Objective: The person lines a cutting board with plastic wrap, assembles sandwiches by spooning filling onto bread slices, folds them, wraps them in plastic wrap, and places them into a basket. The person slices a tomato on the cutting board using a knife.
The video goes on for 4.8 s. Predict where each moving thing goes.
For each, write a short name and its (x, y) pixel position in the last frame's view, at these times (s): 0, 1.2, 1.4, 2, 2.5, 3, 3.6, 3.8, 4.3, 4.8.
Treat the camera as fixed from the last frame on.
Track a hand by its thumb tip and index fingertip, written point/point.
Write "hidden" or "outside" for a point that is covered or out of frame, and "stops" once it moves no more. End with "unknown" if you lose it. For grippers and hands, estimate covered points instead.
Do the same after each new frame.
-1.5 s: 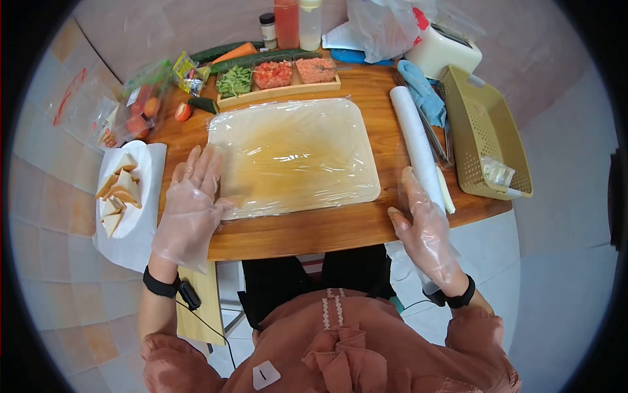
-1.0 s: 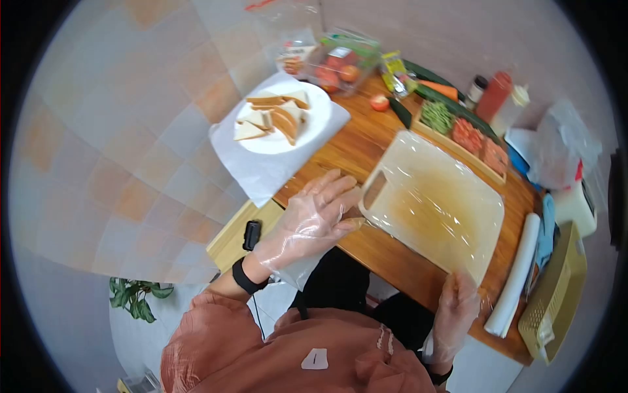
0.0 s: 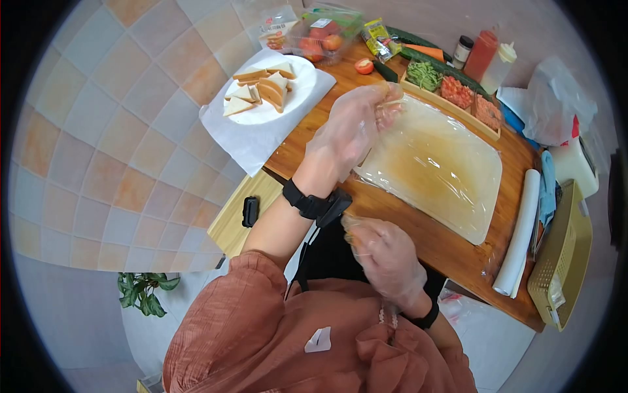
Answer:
triangular white bread slice: (277, 84) (277, 84) (277, 84) (276, 84) (275, 83) (244, 57) (277, 80) (366, 164) (396, 189) (276, 85)
left hand: (378, 89)/(393, 90) (371, 114)/(368, 108) (310, 94)/(309, 91) (264, 90)/(291, 77) (268, 90)/(277, 81) (240, 51)/(253, 46) (271, 77)/(287, 71) (365, 156)/(376, 149) (390, 161)/(404, 170) (273, 82)/(272, 80)
right hand: (355, 245)/(354, 228) (329, 213)/(323, 209) (358, 212)/(355, 203) (409, 226)/(411, 219) (411, 226)/(417, 217) (410, 226)/(414, 217) (410, 226)/(415, 217) (412, 227)/(416, 217) (412, 225)/(416, 211) (402, 222)/(405, 207)

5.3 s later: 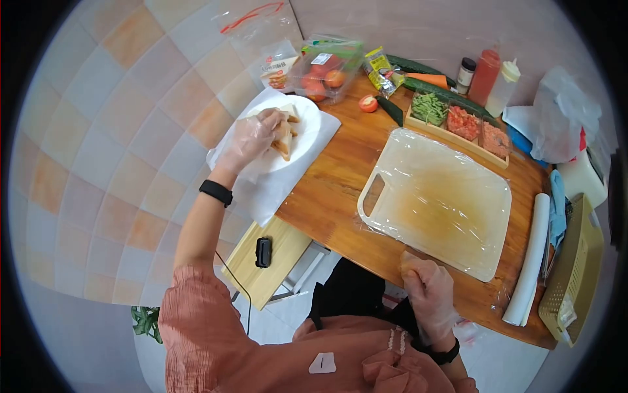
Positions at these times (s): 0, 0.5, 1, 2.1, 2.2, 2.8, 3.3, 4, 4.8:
triangular white bread slice: (283, 128) (281, 128) hidden (393, 203) (395, 202) (277, 115) (277, 125) stops
triangular white bread slice: (283, 142) (281, 139) (251, 95) (399, 226) (400, 228) (419, 239) (425, 238) (464, 247) (474, 206)
left hand: (276, 131)/(281, 119) (269, 145)/(290, 133) (237, 90)/(248, 83) (393, 217)/(401, 202) (391, 208)/(394, 200) (264, 105)/(267, 113) (253, 121)/(253, 123) (435, 233)/(443, 217) (452, 183)/(451, 171)
right hand: (408, 275)/(406, 266) (408, 275)/(407, 264) (408, 274)/(407, 261) (394, 235)/(409, 222) (397, 236)/(413, 221) (412, 251)/(428, 238) (420, 251)/(432, 236) (444, 252)/(449, 232) (447, 272)/(446, 267)

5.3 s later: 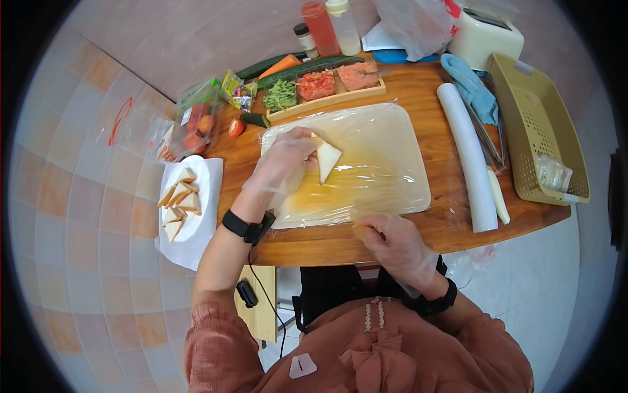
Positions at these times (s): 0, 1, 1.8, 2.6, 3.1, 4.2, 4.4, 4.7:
left hand: (314, 142)/(318, 139) (314, 182)/(313, 150) (325, 186)/(329, 137) (327, 173)/(333, 146) (327, 166)/(333, 148) (326, 162)/(324, 141) (303, 194)/(300, 171) (308, 192)/(309, 161)

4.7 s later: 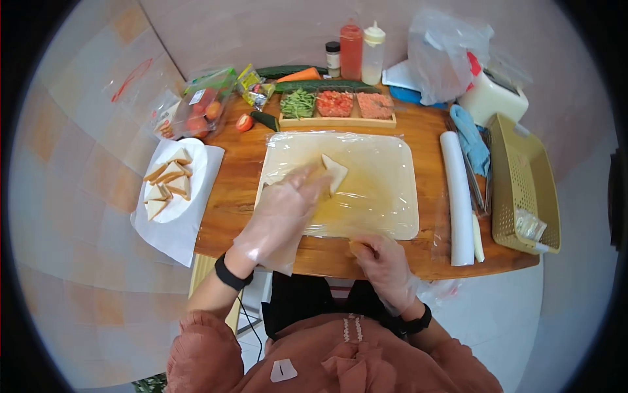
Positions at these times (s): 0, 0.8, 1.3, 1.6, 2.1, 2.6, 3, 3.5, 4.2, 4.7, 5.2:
left hand: (313, 202)/(321, 173) (306, 140)/(311, 138) (281, 119)/(288, 113) (271, 102)/(278, 89) (268, 94)/(273, 76) (276, 90)/(281, 73) (246, 81)/(253, 54) (223, 91)/(232, 60) (265, 104)/(263, 88) (272, 107)/(281, 83) (264, 119)/(278, 83)
right hand: (354, 249)/(353, 241) (364, 249)/(361, 242) (400, 132)/(399, 133) (405, 111)/(407, 116) (400, 92)/(398, 99) (396, 95)/(392, 95) (398, 90)/(394, 94) (396, 91)/(394, 99) (397, 95)/(397, 98) (395, 99)/(389, 97) (392, 91)/(390, 102)

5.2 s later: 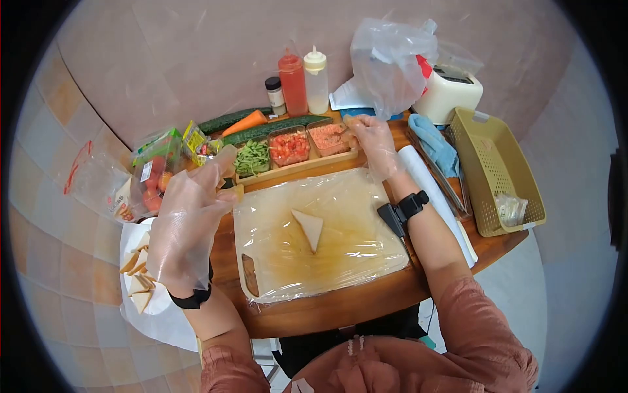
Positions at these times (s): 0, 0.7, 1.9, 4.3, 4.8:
small metal spoon: (342, 133) (344, 135) (315, 194) (311, 203) (311, 204)
spoonful of pink minced filling: hidden (334, 139) (308, 205) (304, 212) (306, 215)
left hand: (224, 199)/(228, 151) (225, 196)/(225, 154) (212, 194)/(213, 159) unknown
right hand: (347, 120)/(347, 131) (354, 125)/(351, 129) (330, 168)/(331, 180) (320, 182)/(320, 188) (320, 184)/(322, 186)

